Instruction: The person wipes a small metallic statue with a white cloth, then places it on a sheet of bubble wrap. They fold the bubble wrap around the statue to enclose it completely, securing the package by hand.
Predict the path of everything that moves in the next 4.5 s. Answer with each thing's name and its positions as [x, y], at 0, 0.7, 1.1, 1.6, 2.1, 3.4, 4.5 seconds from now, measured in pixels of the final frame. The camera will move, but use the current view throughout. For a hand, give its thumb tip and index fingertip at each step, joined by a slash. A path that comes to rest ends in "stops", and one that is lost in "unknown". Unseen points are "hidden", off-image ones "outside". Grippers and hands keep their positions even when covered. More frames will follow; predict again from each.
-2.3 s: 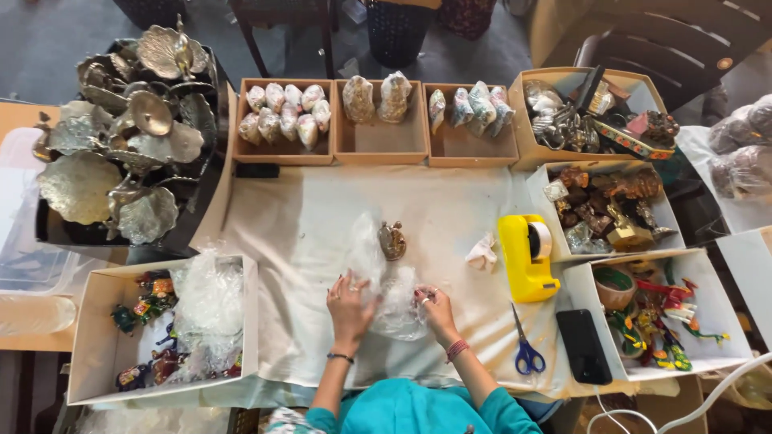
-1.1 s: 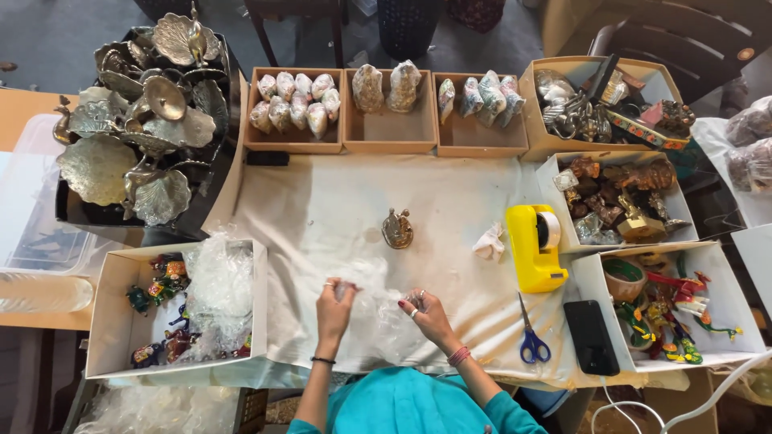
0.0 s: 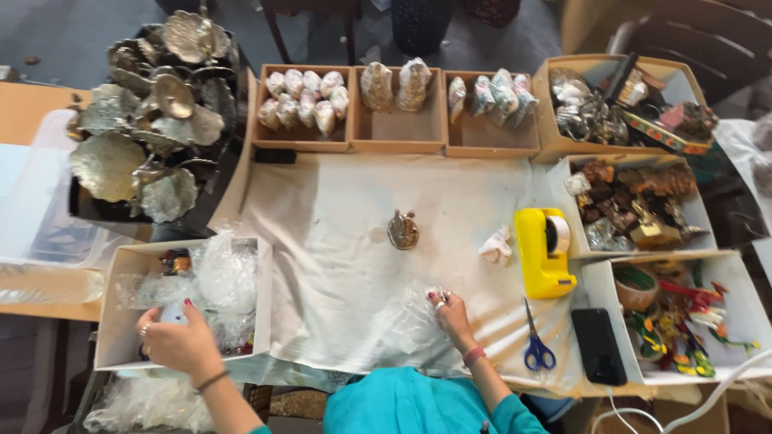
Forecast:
clear bubble wrap sheet: [404, 323] [418, 301] [423, 292] [405, 299] [403, 308] [398, 317] [389, 304]
left hand: [193, 300]/[163, 309] [386, 297]/[390, 295] [386, 311]/[392, 306] [368, 290]/[365, 290] [359, 301]/[367, 292] [338, 297]/[322, 288] [345, 330]/[348, 319]
right hand: [432, 294]/[430, 300] [456, 276]/[445, 271] [472, 272]/[462, 264] [448, 292]/[448, 286] [457, 290]/[465, 270] [453, 289]/[443, 293] [429, 344]/[420, 337]

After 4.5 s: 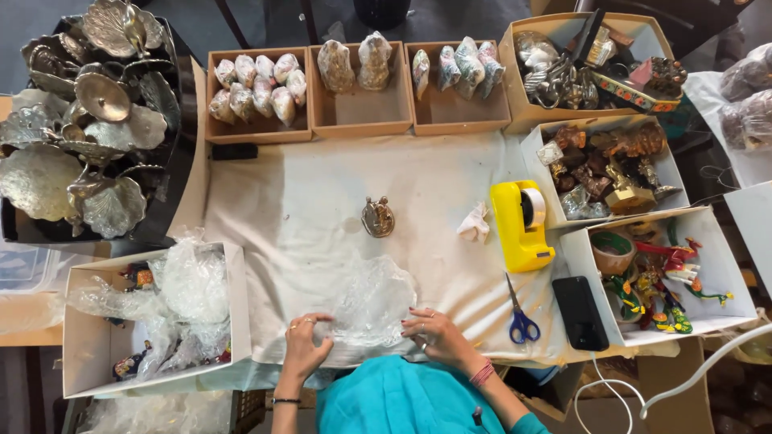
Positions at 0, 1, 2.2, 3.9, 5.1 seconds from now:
clear bubble wrap sheet: [372, 304] [391, 298] [389, 290] [371, 326] [371, 326]
left hand: [328, 334]/[330, 323] [403, 323]/[359, 270] [422, 339]/[428, 334] unknown
right hand: [415, 340]/[405, 334] [418, 257]/[424, 260] [415, 251]/[426, 250] [397, 304]/[401, 272] [407, 315]/[405, 309]

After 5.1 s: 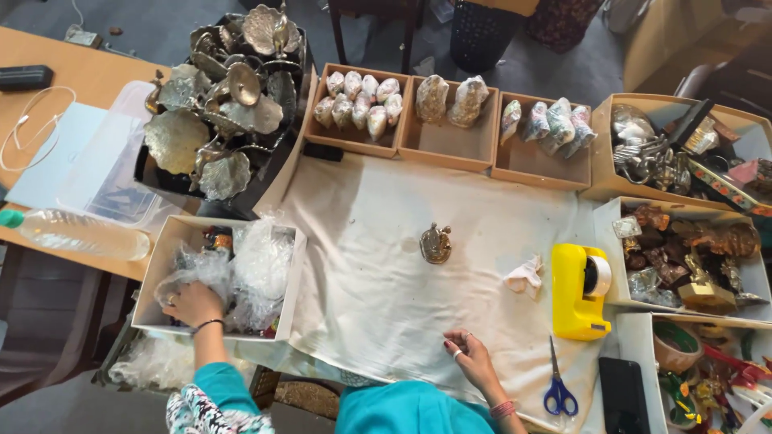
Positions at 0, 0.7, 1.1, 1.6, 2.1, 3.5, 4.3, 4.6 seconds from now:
clear bubble wrap sheet: [193, 275] [347, 277] [413, 306] [408, 301] [436, 294] [438, 305] [442, 319] [439, 311]
left hand: [202, 287]/[196, 291] [356, 301]/[351, 299] [390, 326]/[367, 300] [377, 283]/[379, 287] [380, 292]/[386, 292] [427, 295]/[427, 280] [454, 327]/[451, 283] [442, 319]/[438, 280]
right hand: [447, 342]/[445, 335] [402, 319]/[392, 311] [441, 316]/[424, 310] [508, 322]/[498, 310] [502, 317]/[503, 312] [491, 293]/[490, 296] [494, 397]/[503, 398] [441, 313]/[451, 285]

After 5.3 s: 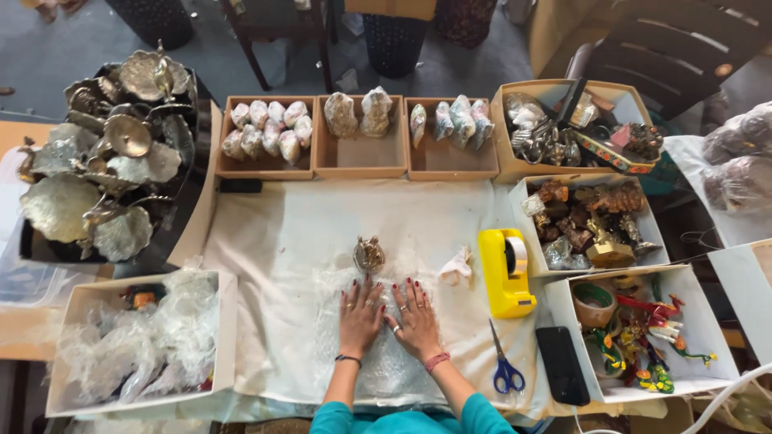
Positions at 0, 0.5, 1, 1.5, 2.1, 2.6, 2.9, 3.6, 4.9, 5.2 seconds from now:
small metallic statue: [368, 254] [368, 254] [366, 242] [391, 292] [381, 296] [383, 294] stops
clear bubble wrap sheet: [380, 325] [380, 325] [380, 325] [380, 325] [380, 325] [380, 325] [380, 325] [378, 308] [377, 282] [374, 281]
left hand: [384, 306]/[377, 280] [378, 303]/[351, 270] [380, 306]/[350, 269] [356, 290]/[344, 267] [360, 278]/[349, 260] [367, 277]/[351, 257] [320, 291]/[298, 281] [335, 355]/[324, 362] [334, 306]/[346, 296] [376, 316]/[361, 293]
right hand: [389, 313]/[397, 280] [383, 289]/[390, 262] [364, 250]/[375, 224] [400, 283]/[399, 275] [388, 286]/[385, 280] [397, 283]/[401, 269] [384, 301]/[385, 283] [438, 334]/[455, 324] [443, 306]/[436, 295] [444, 301]/[435, 292]

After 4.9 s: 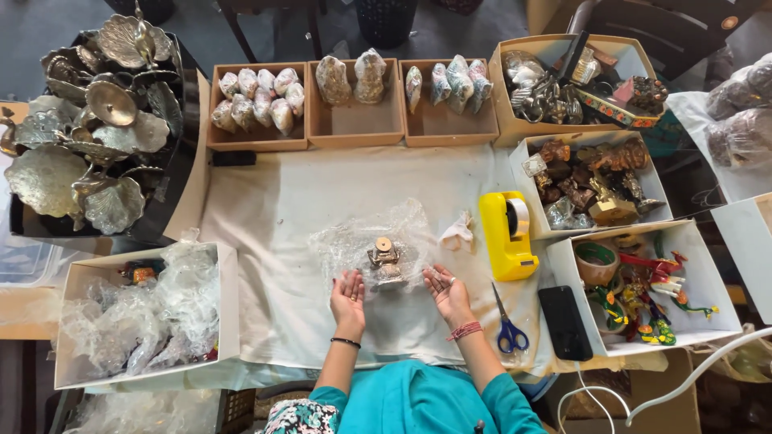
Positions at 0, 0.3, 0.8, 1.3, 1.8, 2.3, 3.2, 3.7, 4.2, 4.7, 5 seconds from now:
clear bubble wrap sheet: [376, 253] [373, 252] [378, 251] [380, 251] [379, 251] [375, 249] [366, 251] [361, 249] [360, 244] [362, 243] [354, 247]
left hand: [335, 279]/[346, 270] [377, 283]/[360, 261] [409, 297]/[406, 268] [405, 294]/[406, 269] [404, 294]/[405, 268] [404, 294]/[404, 269] [405, 299]/[402, 269] [396, 295]/[375, 267] [382, 260]/[366, 249] [365, 252]/[358, 244] [402, 246]/[391, 234]
right hand: [443, 274]/[435, 264] [444, 269]/[434, 261] [473, 247]/[475, 239] [454, 247]/[465, 252] [433, 275]/[447, 279] [461, 276]/[459, 281] [406, 260]/[415, 266] [389, 280]/[389, 266] [399, 284]/[388, 267] stops

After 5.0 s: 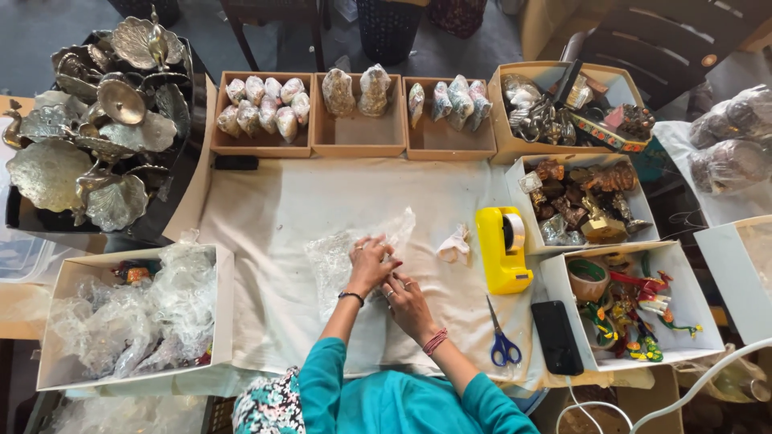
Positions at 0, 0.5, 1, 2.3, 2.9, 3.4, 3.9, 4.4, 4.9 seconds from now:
left hand: [398, 260]/[389, 247] [373, 238]/[366, 238] [330, 291]/[315, 274] [351, 295]/[340, 267] [356, 275]/[350, 267] [367, 297]/[362, 291] [366, 293]/[364, 284] [376, 290]/[377, 279] [385, 298]/[379, 280]

